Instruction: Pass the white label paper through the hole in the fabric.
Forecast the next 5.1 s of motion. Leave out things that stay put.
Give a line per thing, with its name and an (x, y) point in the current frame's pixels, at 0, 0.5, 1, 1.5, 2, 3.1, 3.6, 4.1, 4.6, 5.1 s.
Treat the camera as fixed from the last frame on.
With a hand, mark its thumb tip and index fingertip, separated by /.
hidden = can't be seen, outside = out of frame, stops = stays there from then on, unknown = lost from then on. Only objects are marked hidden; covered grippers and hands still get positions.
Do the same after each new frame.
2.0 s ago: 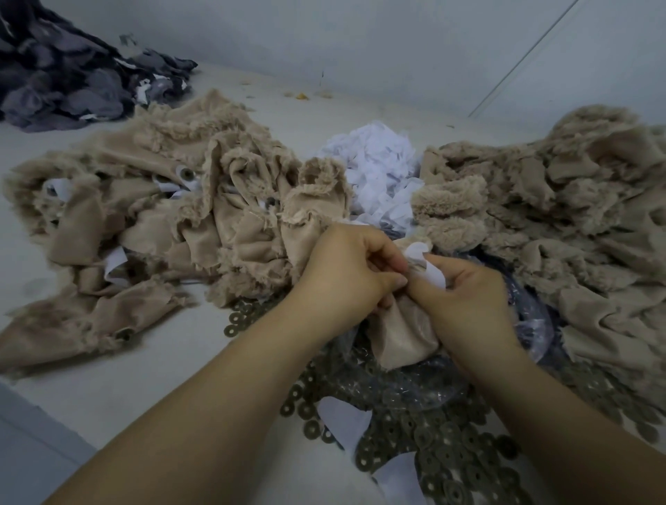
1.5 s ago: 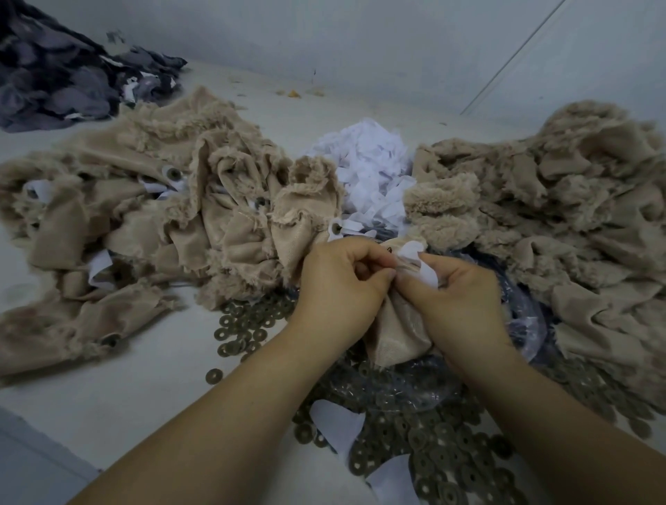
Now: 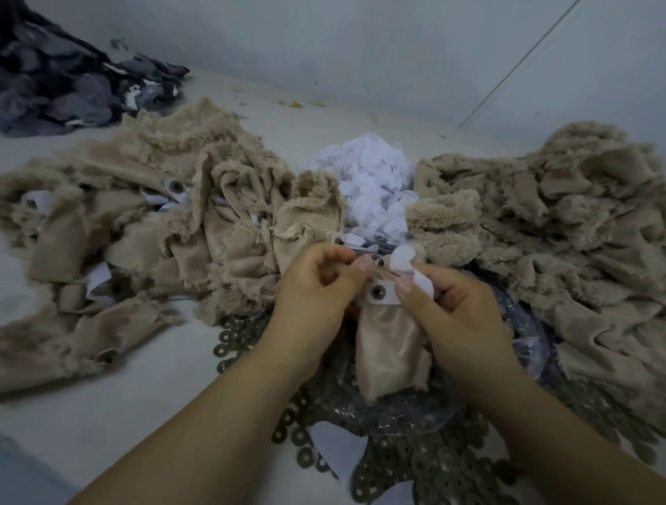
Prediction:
beige plush fabric piece: (390, 338) (389, 342) (389, 344) (390, 345) (387, 353) (414, 280) (410, 300) (405, 311) (402, 298) (417, 315)
white label strip: (406, 284) (389, 314) (394, 300) (405, 307) (399, 310) (396, 324) (399, 348) (393, 366) (386, 364) (396, 348)
left hand: (367, 259)/(361, 257) (385, 271)/(382, 272) (375, 241)/(381, 232) (353, 256)/(385, 239) (392, 255)/(377, 287) (408, 294)/(401, 297) (382, 269)/(395, 274) (378, 270)/(388, 263) (397, 365)/(403, 359) (384, 286)/(410, 280)
right hand: (399, 278)/(387, 268) (394, 280)/(379, 280) (387, 293)/(397, 263) (389, 302)/(360, 289) (405, 314)/(372, 286) (410, 271)/(387, 273) (412, 270)/(389, 264) (406, 270)/(373, 269) (404, 273)/(375, 275) (409, 275)/(378, 277)

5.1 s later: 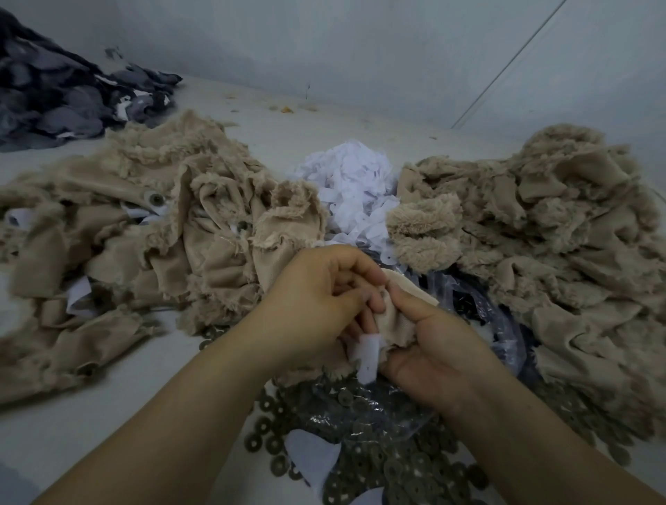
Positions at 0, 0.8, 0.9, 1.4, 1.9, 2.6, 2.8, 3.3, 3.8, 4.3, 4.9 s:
beige plush fabric piece: (390, 323) (391, 308) (389, 306) (389, 310) (379, 320) (364, 303) (367, 304) (378, 309) (391, 312) (386, 307) (394, 297)
white label strip: (367, 356) (369, 322) (367, 320) (371, 314) (368, 300) (340, 291) (342, 292) (348, 302) (355, 324) (352, 324) (358, 334)
left hand: (357, 294)/(380, 289) (388, 353)/(379, 308) (386, 336)/(371, 312) (377, 300)/(382, 300) (387, 274)/(360, 270) (342, 256)/(335, 274) (345, 260)/(339, 277) (355, 273)/(346, 287) (372, 298)/(358, 303) (370, 293)/(347, 304) (377, 306)/(354, 307)
right hand: (384, 282)/(354, 285) (388, 277)/(361, 288) (388, 277)/(365, 291) (392, 276)/(369, 275) (385, 281)/(366, 271) (360, 345)/(356, 329) (351, 328)/(343, 310) (381, 312)/(371, 295) (390, 310)/(390, 331) (398, 299)/(396, 327) (372, 297)/(370, 302)

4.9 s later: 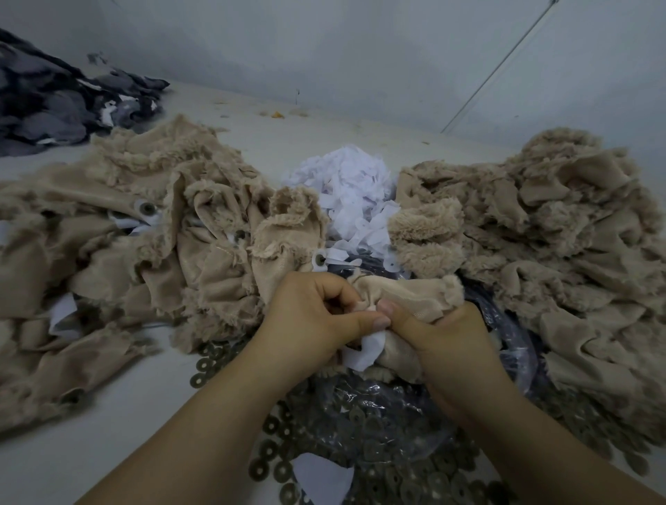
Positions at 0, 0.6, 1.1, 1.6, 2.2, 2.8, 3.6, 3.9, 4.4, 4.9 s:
beige plush fabric piece: (404, 307) (408, 307) (403, 323) (406, 310) (407, 303) (405, 305) (408, 300) (407, 298) (405, 301) (397, 306)
white label strip: (367, 347) (375, 339) (382, 330) (380, 336) (378, 328) (377, 335) (387, 337) (392, 341) (383, 342) (365, 343)
left hand: (388, 317)/(362, 318) (381, 310)/(383, 287) (376, 311)/(388, 309) (380, 302)/(376, 300) (363, 289)/(374, 278) (364, 293)/(376, 289) (360, 296)/(374, 299) (404, 319)/(370, 312) (365, 292)/(371, 302) (363, 284)/(370, 296)
right hand: (382, 307)/(377, 313) (387, 297)/(383, 304) (395, 293)/(381, 306) (390, 288)/(393, 318) (383, 305)/(389, 312) (374, 315)/(375, 303) (398, 297)/(379, 290) (388, 296)/(390, 331) (391, 295)/(374, 290) (380, 309)/(374, 296)

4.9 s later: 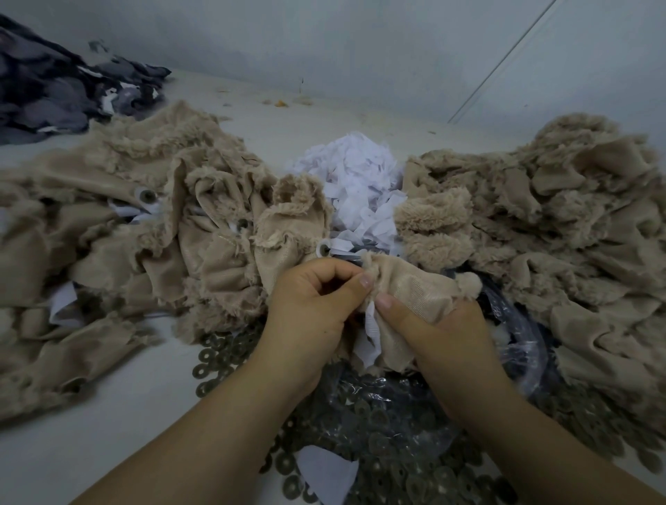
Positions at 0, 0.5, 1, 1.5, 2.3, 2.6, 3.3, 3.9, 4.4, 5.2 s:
beige plush fabric piece: (404, 298) (407, 296) (407, 293) (404, 316) (404, 321) (403, 325) (415, 312) (418, 296) (416, 297) (425, 290)
white label strip: (370, 335) (378, 338) (388, 340) (387, 372) (386, 374) (385, 376) (401, 372) (388, 321) (389, 330) (394, 334)
left hand: (369, 275)/(377, 287) (376, 287)/(376, 289) (382, 295)/(380, 296) (382, 295)/(383, 302) (384, 307)/(380, 316) (378, 309)/(370, 319) (402, 376)/(403, 370) (394, 297)/(387, 310) (389, 306)/(383, 312) (392, 298)/(407, 294)
right hand: (386, 300)/(380, 287) (382, 306)/(383, 292) (387, 298)/(387, 297) (396, 293)/(382, 283) (397, 292)/(387, 281) (397, 295)/(386, 284) (403, 283)/(396, 277) (389, 282)/(403, 313) (390, 291)/(393, 306) (399, 286)/(399, 274)

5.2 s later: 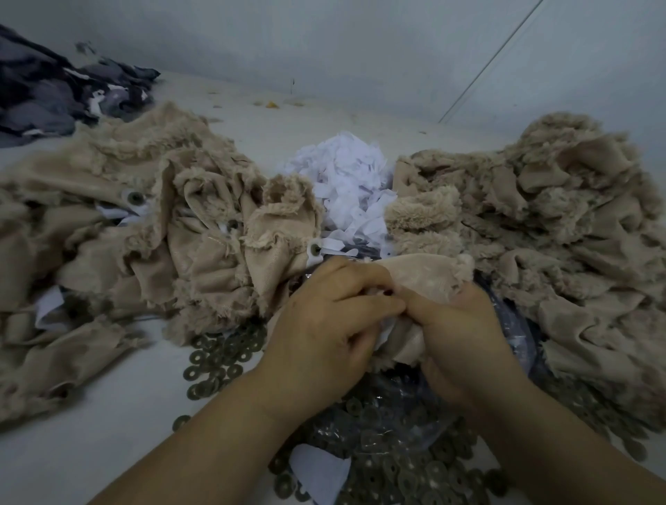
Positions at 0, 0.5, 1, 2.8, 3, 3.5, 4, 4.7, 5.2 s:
beige plush fabric piece: (414, 287) (398, 303) (377, 322) hidden (376, 351) (395, 363) (386, 350) (389, 351) (379, 325)
white label strip: (385, 331) (372, 323) (350, 292) hidden (370, 315) (381, 330) (372, 315) (374, 321) (359, 301)
clear plastic bag: (408, 385) (408, 385) (409, 364) hidden (430, 303) (438, 379) (438, 379) (438, 379) (448, 337)
white paper scrap: hidden hidden hidden hidden (403, 427) (391, 458) stops
left hand: (382, 296)/(397, 292) (351, 289)/(378, 296) (337, 277)/(359, 289) unknown
right hand: (390, 283)/(389, 272) (401, 270)/(390, 269) (394, 359)/(408, 349) unknown

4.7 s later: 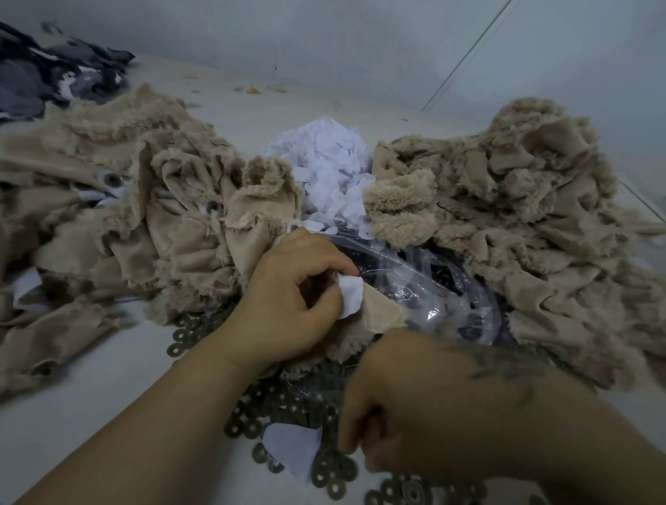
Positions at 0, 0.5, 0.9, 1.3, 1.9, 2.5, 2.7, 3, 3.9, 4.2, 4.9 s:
beige plush fabric piece: (364, 321) (355, 298) (348, 292) (338, 328) (357, 328) (354, 326) (354, 326) (341, 327) (349, 318) (349, 319) (336, 292)
white label strip: (350, 294) (336, 276) (331, 271) (344, 286) (358, 290) (356, 285) (356, 286) (353, 283) (347, 282) (346, 279) (360, 243)
clear plastic bag: (432, 307) (419, 307) (417, 300) (393, 349) stops
small dark washer: hidden hidden (320, 377) (349, 268) (356, 255) (355, 254) (356, 255) (355, 254) hidden hidden hidden
left hand: (345, 275)/(353, 279) (336, 260)/(335, 270) (332, 255)/(330, 263) (335, 271)/(343, 272) (344, 276)/(353, 267) (341, 271)/(350, 253) (340, 271)/(351, 261) (340, 267)/(351, 257) (337, 257)/(337, 271) (340, 253)/(336, 276) (347, 255)/(326, 210)

